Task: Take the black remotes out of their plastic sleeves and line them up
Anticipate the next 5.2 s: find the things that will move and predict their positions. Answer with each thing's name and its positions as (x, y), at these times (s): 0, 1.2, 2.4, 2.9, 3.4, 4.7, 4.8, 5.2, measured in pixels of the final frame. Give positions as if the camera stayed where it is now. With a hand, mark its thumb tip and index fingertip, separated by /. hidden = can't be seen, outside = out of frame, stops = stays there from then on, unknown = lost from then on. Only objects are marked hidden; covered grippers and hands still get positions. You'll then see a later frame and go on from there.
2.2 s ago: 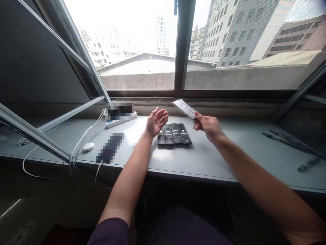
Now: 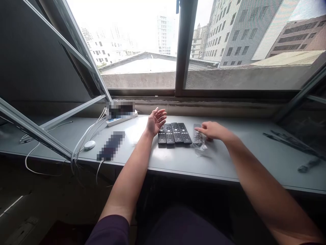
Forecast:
black remote in clear plastic sleeve: (198, 135) (189, 136) hidden hidden hidden hidden hidden hidden
clear plastic sleeve: hidden hidden hidden (144, 131) (167, 113) (169, 120) stops
left hand: (158, 108)/(164, 111) (174, 129)/(171, 125) (164, 118)/(162, 118) (157, 118)/(150, 120) (166, 114)/(163, 105) (170, 116)/(172, 114) stops
right hand: (194, 130)/(202, 134) (180, 132)/(185, 126) (175, 136)/(172, 129) (177, 133)/(174, 129) (177, 137)/(172, 133) (182, 127)/(176, 122) (183, 125)/(178, 119) (182, 127)/(176, 123)

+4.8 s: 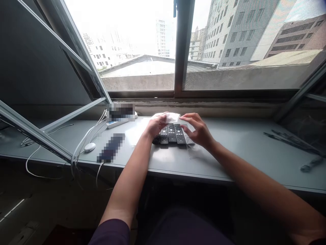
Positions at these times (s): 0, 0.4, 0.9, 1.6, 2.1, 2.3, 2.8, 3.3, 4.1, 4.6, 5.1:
left hand: (167, 115)/(169, 113) (169, 116)/(171, 114) (171, 117)/(171, 113) (167, 114)/(164, 113) (169, 116)/(167, 114) (173, 120)/(171, 117) (147, 113)/(151, 111) (154, 110)/(160, 111) (168, 114)/(169, 112) stops
right hand: (183, 126)/(177, 120) (182, 128)/(176, 124) (181, 130)/(174, 123) (181, 129)/(175, 125) (182, 129)/(175, 122) (180, 131)/(174, 125) (179, 133)/(173, 128) (179, 132)/(174, 125) (176, 136)/(172, 123) (176, 139)/(172, 120) (176, 140)/(172, 121)

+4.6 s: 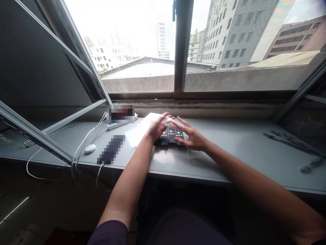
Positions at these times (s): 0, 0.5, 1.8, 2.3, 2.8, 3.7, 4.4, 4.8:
black remote: (179, 135) (179, 135) (180, 136) (182, 123) (182, 118) (180, 116) (179, 116) (178, 117)
left hand: (166, 114)/(168, 113) (166, 115)/(169, 114) (156, 113)/(157, 111) (156, 113)/(157, 111) (157, 113)/(157, 112) (155, 114)/(155, 113) stops
right hand: (175, 140)/(171, 121) (175, 141)/(171, 122) (178, 150)/(173, 135) (185, 124)/(180, 121) (187, 119)/(184, 117) (179, 133)/(177, 127) (178, 136)/(175, 128) (177, 137)/(175, 127)

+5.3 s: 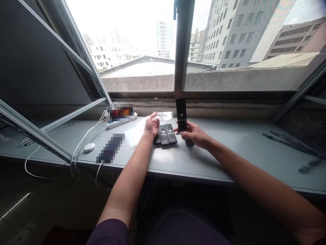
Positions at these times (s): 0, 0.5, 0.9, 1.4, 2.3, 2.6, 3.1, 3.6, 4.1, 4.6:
black remote: (182, 116) (183, 114) (176, 119) (177, 116) (212, 121) (200, 128) (185, 118) (182, 121) (185, 117) (177, 117)
left hand: (156, 113)/(155, 113) (156, 113)/(155, 113) (156, 113)/(155, 112) (156, 113)/(155, 113) (157, 113)/(155, 112) (156, 113)/(156, 113) (151, 114)/(151, 113) (155, 112)/(155, 111) (162, 113)/(164, 109) (168, 113)/(166, 110)
right hand: (179, 134)/(177, 125) (189, 117)/(185, 122) (181, 128)/(181, 115) (185, 126)/(184, 113) (202, 113)/(202, 123) (195, 117)/(197, 126) (197, 110)/(199, 123) (193, 113)/(197, 124) (199, 110)/(201, 121) (190, 116)/(190, 120)

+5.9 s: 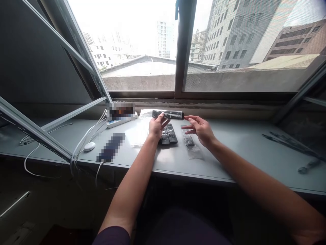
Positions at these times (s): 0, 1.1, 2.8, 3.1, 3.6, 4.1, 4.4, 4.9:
black remote: (168, 115) (157, 115) (176, 126) (179, 132) stops
clear plastic sleeve: (162, 114) (161, 116) (177, 126) (180, 134) (181, 136) stops
left hand: (164, 112)/(163, 114) (171, 114)/(171, 115) (165, 114)/(166, 116) (161, 114)/(162, 115) (171, 118)/(171, 119) (168, 119)/(168, 119) (177, 130)/(178, 128) (178, 135)/(182, 132)
right hand: (188, 119)/(186, 118) (187, 120)/(183, 117) (182, 129)/(174, 128) (181, 128)/(174, 127) (181, 137)/(177, 143) (183, 128)/(182, 133) (186, 131)/(180, 128) (184, 130)/(180, 126)

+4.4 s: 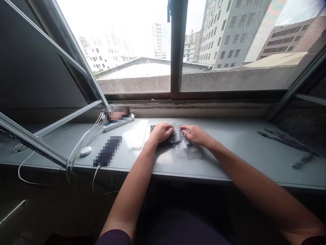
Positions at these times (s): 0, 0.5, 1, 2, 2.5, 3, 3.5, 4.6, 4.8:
clear plastic sleeve: hidden hidden hidden (141, 135) (149, 120) (159, 116) (163, 120) (158, 117) (157, 117)
left hand: (174, 131)/(175, 129) (175, 136)/(178, 132) (173, 133)/(179, 133) (152, 125)/(149, 129) (149, 122)/(151, 117) (159, 115)/(160, 114) (160, 110)/(164, 109) (169, 120)/(175, 118) (168, 118)/(172, 116)
right hand: (182, 131)/(177, 129) (181, 131)/(177, 127) (176, 135)/(175, 129) (175, 135)/(176, 129) (175, 135)/(175, 129) (175, 135)/(176, 125) (172, 141)/(167, 143) (182, 125)/(177, 124) (183, 124)/(180, 123)

